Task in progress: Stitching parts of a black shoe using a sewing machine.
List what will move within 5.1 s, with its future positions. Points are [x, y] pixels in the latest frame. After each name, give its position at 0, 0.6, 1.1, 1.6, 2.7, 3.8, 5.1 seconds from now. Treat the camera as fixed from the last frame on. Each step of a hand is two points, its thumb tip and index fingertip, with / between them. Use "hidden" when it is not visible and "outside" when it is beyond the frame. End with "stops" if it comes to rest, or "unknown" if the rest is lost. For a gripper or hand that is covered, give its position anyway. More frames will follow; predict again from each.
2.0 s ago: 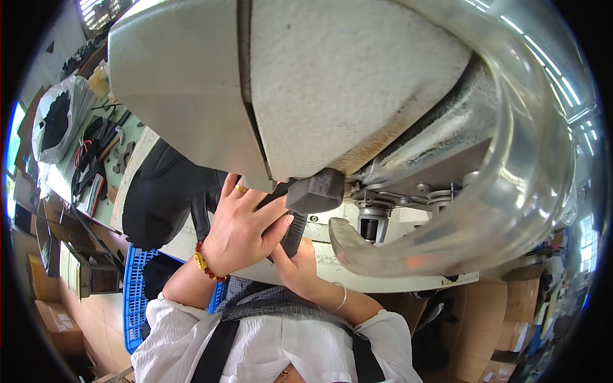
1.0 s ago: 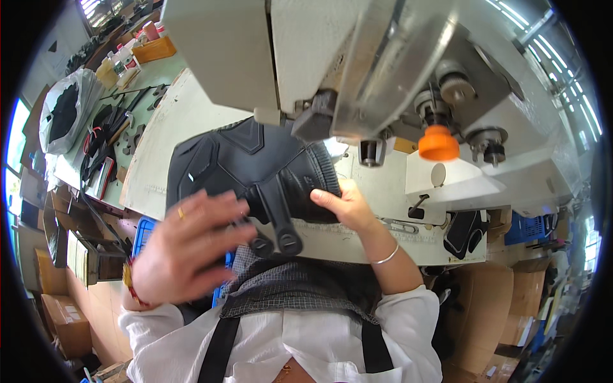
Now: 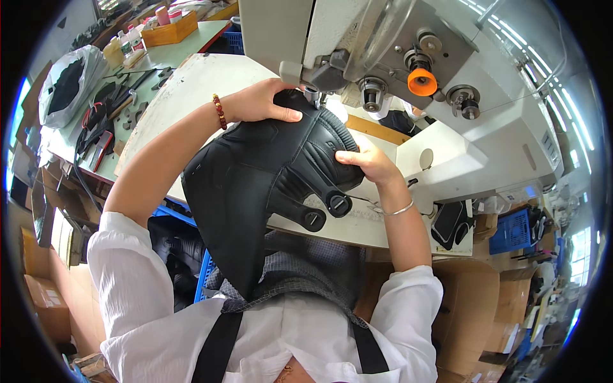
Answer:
black leather boot upper: [266, 177] [274, 182] [281, 186] [284, 180] [282, 176] [275, 175] [274, 174]
left hand: [298, 117]/[302, 90] [305, 111]/[300, 91] [307, 111]/[301, 95] [302, 108]/[301, 99] stops
right hand: [338, 157]/[326, 136] [350, 143]/[343, 119] [351, 137]/[342, 115] [346, 140]/[343, 121] [345, 134]/[359, 121] [342, 139]/[351, 132] [342, 134]/[347, 122]

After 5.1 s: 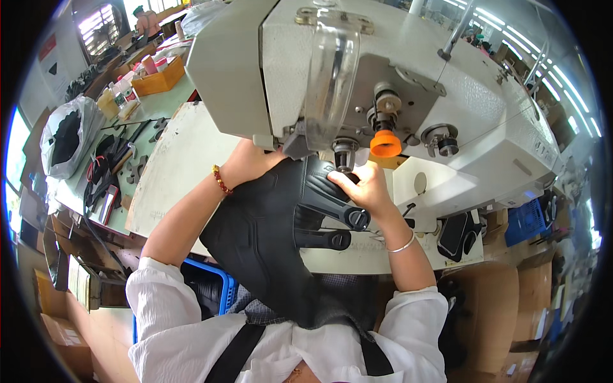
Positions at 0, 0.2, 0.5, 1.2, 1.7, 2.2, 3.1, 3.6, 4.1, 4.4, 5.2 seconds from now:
black leather boot upper: [273, 225] [274, 224] [272, 222] [274, 222] [277, 224] [276, 226] [256, 195] [247, 168] [230, 160] [231, 164] [234, 167]
left hand: [288, 153]/[291, 132] [290, 153]/[291, 131] [287, 149]/[290, 129] [292, 154]/[297, 139] [290, 154]/[298, 139] [291, 152]/[297, 139] [247, 207]/[294, 190] [251, 220]/[257, 186] [295, 208]/[306, 172] [309, 203]/[308, 176] [312, 202]/[309, 177]
right hand: [331, 177]/[335, 164] [333, 177]/[335, 163] [396, 204]/[398, 192] [567, 161]/[567, 161] [573, 165]/[569, 164] [570, 166]/[566, 165] [563, 154]/[554, 156] [567, 168]/[563, 165] stops

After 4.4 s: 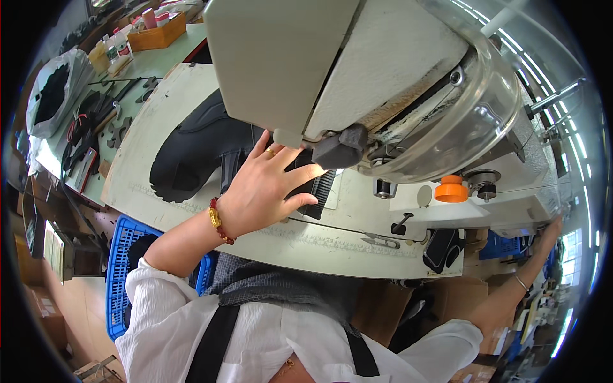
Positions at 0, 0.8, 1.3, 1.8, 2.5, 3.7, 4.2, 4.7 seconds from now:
black leather boot upper: [228, 146] [231, 149] [230, 149] [229, 152] [218, 148] [215, 157] [212, 157] [207, 157]
left hand: [312, 203]/[316, 172] [315, 201]/[316, 174] [315, 201]/[320, 171] [313, 206]/[323, 169] [302, 206]/[309, 182] [309, 211]/[302, 192] stops
right hand: [558, 213]/[554, 207] [558, 211]/[554, 206] [516, 259]/[510, 249] [296, 217]/[298, 207] [281, 217]/[275, 216] [281, 218]/[280, 225] [289, 212]/[285, 224] [292, 205]/[290, 212]

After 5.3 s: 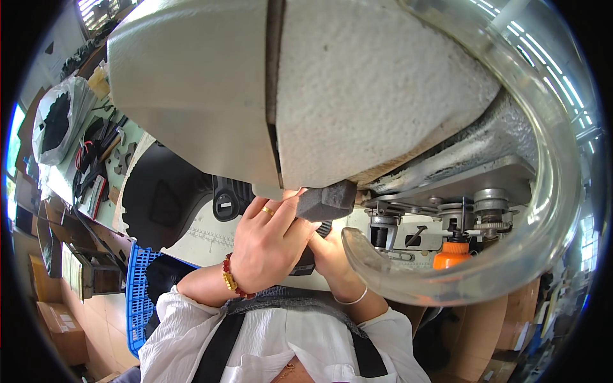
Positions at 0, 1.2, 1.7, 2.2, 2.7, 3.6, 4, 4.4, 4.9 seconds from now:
black leather boot upper: [203, 190] [203, 187] [209, 187] [204, 188] [206, 190] [210, 192] [216, 185] [211, 182] [204, 175]
left hand: [308, 229]/[301, 223] [303, 229]/[294, 221] [304, 226]/[296, 217] [304, 227]/[298, 216] [300, 225]/[295, 214] [279, 243]/[274, 233] [270, 189]/[288, 186] [296, 191]/[292, 187] [294, 184]/[293, 181]
right hand: [300, 224]/[295, 211] [306, 216]/[301, 202] [301, 237]/[298, 231] [299, 234]/[294, 222] [299, 223]/[295, 217] [301, 211]/[295, 199] [318, 215]/[311, 217] [316, 214]/[312, 220] [339, 212]/[336, 209]

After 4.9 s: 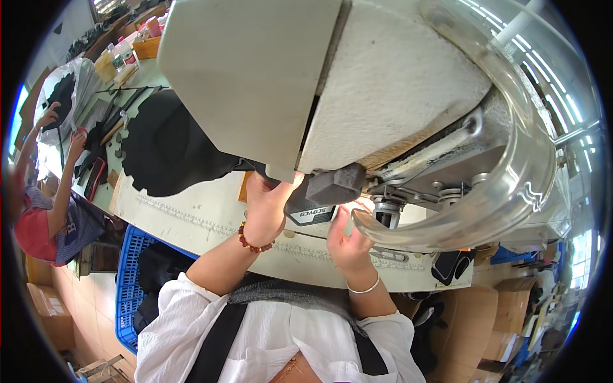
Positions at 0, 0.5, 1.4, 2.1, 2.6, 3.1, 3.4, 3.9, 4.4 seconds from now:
black leather boot upper: [211, 161] [212, 156] [204, 166] [211, 167] [211, 165] [211, 164] [210, 165] [210, 167] [209, 198]
left hand: [299, 176]/[298, 173] [297, 172]/[298, 165] [297, 166]/[294, 166] [296, 164]/[296, 163] [296, 158]/[298, 162] [296, 154]/[299, 154] [295, 158]/[297, 160] [295, 159]/[299, 165] [275, 169]/[291, 183]
right hand: [339, 207]/[338, 204] [327, 214]/[322, 204] [325, 208]/[325, 192] [327, 205]/[325, 202] [328, 207]/[333, 196] [330, 202]/[335, 192] [324, 202]/[322, 191] [326, 198]/[326, 191] [324, 203]/[324, 191]

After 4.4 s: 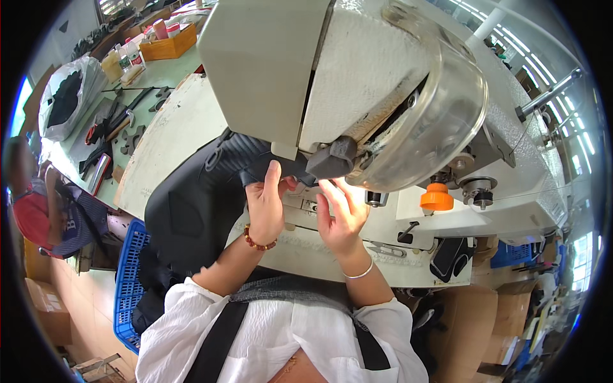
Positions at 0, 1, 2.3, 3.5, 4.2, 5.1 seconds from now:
black leather boot upper: [213, 187] [220, 210] [231, 204] [269, 253] [280, 252] [281, 250]
left hand: [276, 162]/[291, 175] [281, 177]/[297, 188] [262, 306]/[270, 298] [305, 161]/[308, 143] [299, 143]/[316, 130] [284, 123]/[309, 112]
right hand: [321, 194]/[322, 181] [329, 187]/[328, 177] [292, 196]/[283, 198] [281, 222]/[289, 194] [290, 220]/[294, 191] [291, 216]/[294, 187]

